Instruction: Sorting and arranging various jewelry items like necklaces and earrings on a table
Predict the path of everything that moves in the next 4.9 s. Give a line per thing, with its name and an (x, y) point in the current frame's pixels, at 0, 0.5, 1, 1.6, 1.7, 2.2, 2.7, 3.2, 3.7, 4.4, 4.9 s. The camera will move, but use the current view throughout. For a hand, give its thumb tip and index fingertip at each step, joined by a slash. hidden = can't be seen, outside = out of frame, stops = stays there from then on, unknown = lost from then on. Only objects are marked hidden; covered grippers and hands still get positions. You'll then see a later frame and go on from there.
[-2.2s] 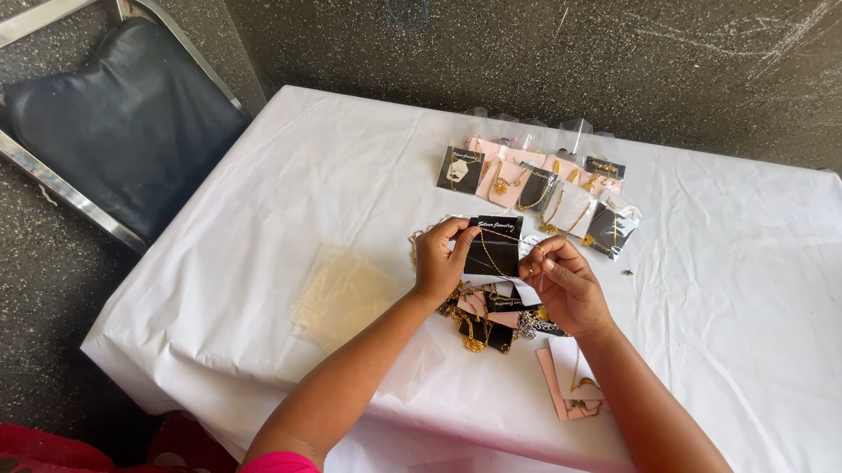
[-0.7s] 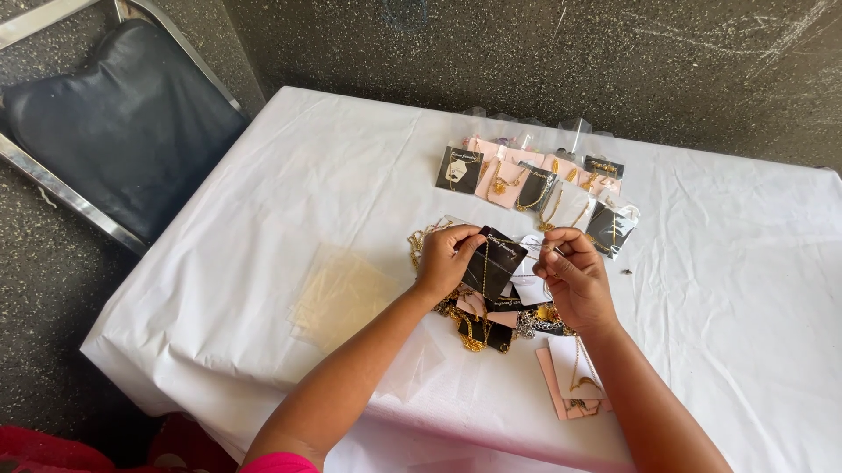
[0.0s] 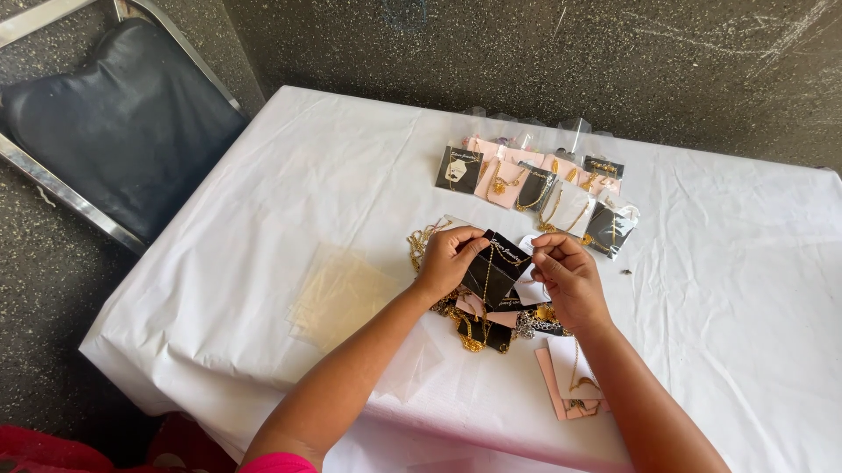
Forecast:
left hand: (486, 232)/(492, 239) (488, 234)/(493, 241) (490, 240)/(493, 248) (492, 248)/(493, 256) (491, 248)/(494, 255) (491, 245)/(494, 253) (491, 245)/(495, 253) (492, 246)/(495, 254) (488, 241)/(490, 251) stops
right hand: (538, 258)/(536, 243) (534, 257)/(531, 246) (534, 258)/(530, 249) (533, 260)/(530, 250) (532, 260)/(529, 252) (534, 260)/(530, 251) (534, 258)/(528, 250) (533, 258)/(527, 250) (525, 263)/(518, 256) (531, 260)/(525, 251) (528, 258)/(522, 261)

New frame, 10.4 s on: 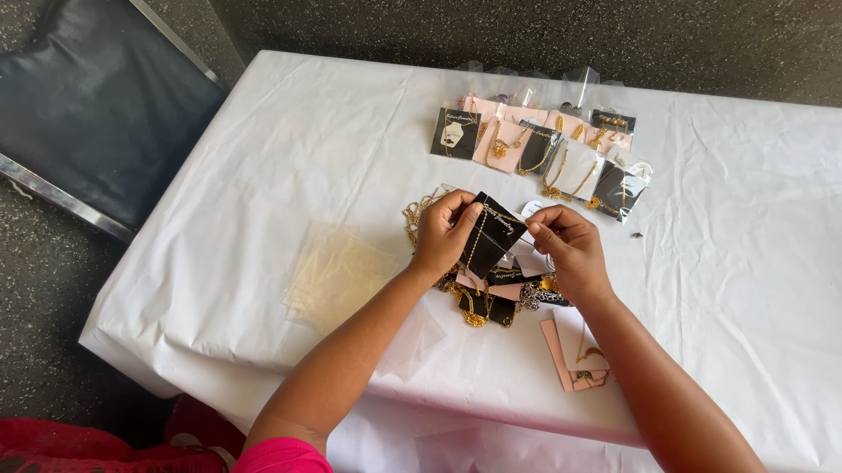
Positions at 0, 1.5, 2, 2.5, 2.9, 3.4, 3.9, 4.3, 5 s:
black-and-white display card with gold necklace: (489, 235) (486, 238) (490, 247) (493, 243) (509, 231) (507, 230) (503, 227) (494, 223) (496, 218)
left hand: (479, 201)/(486, 210) (484, 202)/(492, 209) (494, 209)/(498, 211) (501, 221)/(505, 213) (508, 234)/(500, 228) (491, 230)/(485, 233) (483, 228)/(485, 230) (472, 214)/(470, 229) (470, 213)/(465, 230)
right hand: (532, 228)/(531, 226) (529, 226)/(520, 228) (512, 246)/(510, 217) (512, 244)/(501, 233) (532, 225)/(527, 216) (520, 235)/(517, 209) (517, 238)/(502, 211) (515, 237)/(518, 207) (517, 241)/(519, 218)

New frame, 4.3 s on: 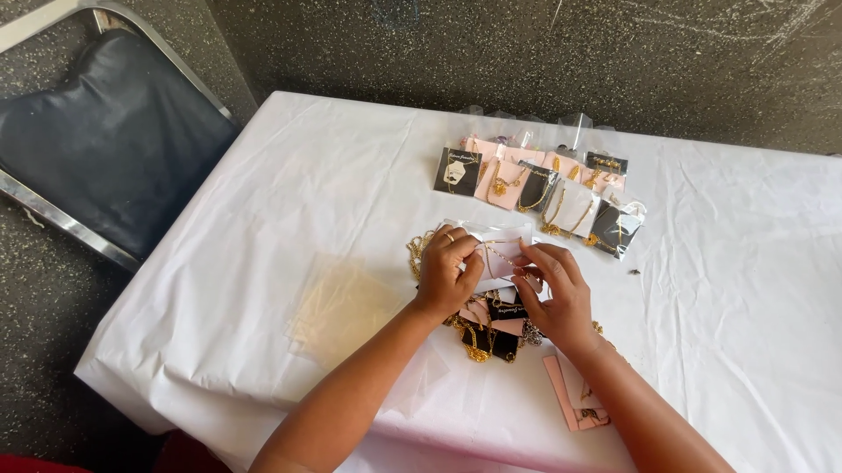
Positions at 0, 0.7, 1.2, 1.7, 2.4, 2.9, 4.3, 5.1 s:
black-and-white display card with gold necklace: (499, 259) (500, 254) (515, 253) (519, 260) (525, 260) (557, 228) (565, 200) (563, 196)
left hand: (476, 250)/(474, 264) (475, 249)/(470, 265) (487, 256)/(484, 264) (495, 257)/(494, 260) (499, 263)/(501, 269) (476, 257)/(484, 235) (500, 259)/(501, 247) (498, 254)/(500, 244)
right hand: (519, 273)/(522, 244) (520, 277)/(522, 254) (507, 282)/(545, 237) (504, 295)/(538, 256) (513, 286)/(543, 251) (533, 259)/(556, 231) (544, 237)/(546, 211) (550, 235)/(548, 204)

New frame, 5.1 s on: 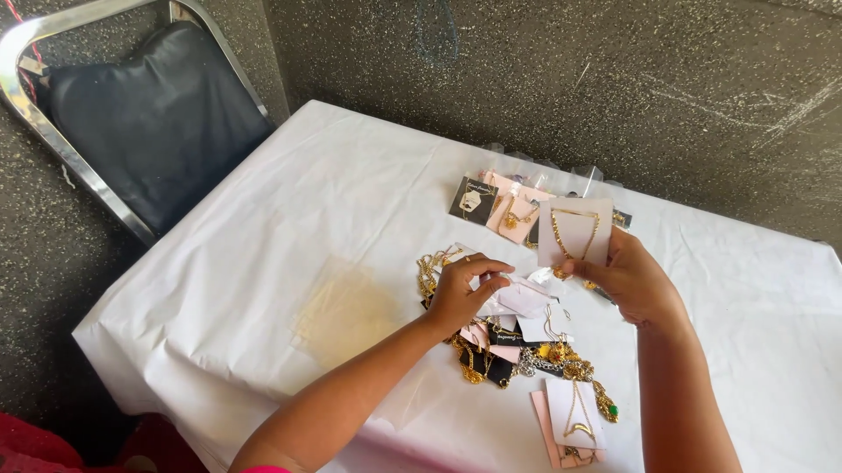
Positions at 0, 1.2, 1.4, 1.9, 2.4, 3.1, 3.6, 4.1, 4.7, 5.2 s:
black-and-white display card with gold necklace: (575, 235) (581, 235) (584, 232) (578, 234) (567, 238) (538, 248) (547, 246) (577, 227) (574, 227) (559, 235)
right hand: (558, 270)/(560, 240) (570, 268)/(566, 240) (574, 266)/(570, 239) (567, 267)/(561, 240) (553, 269)/(550, 238) (525, 281)/(523, 254) (534, 279)/(532, 255) (547, 259)/(556, 235) (537, 257)/(549, 233) (526, 263)/(533, 241)

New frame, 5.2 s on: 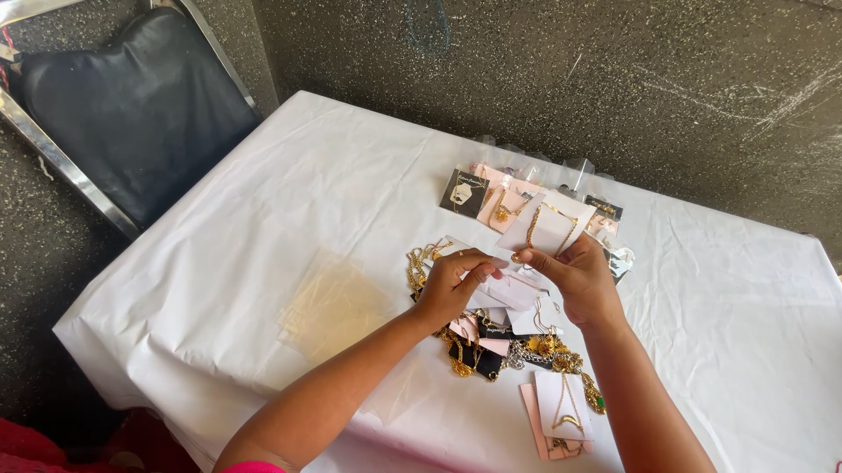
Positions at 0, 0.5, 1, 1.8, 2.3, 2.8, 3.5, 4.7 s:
black-and-white display card with gold necklace: (547, 227) (547, 234) (538, 236) (523, 239) (518, 244) (511, 249) stops
left hand: (493, 263)/(506, 262) (485, 255)/(498, 255) (491, 261)/(501, 262) (501, 282)/(514, 271) (498, 282)/(506, 273) (502, 281)/(512, 282) stops
right hand: (514, 256)/(521, 234) (520, 249)/(524, 238) (515, 255)/(522, 240) (504, 254)/(514, 238) (499, 261)/(509, 246) (492, 266)/(503, 254) (506, 272)/(519, 261) (499, 269)/(513, 247)

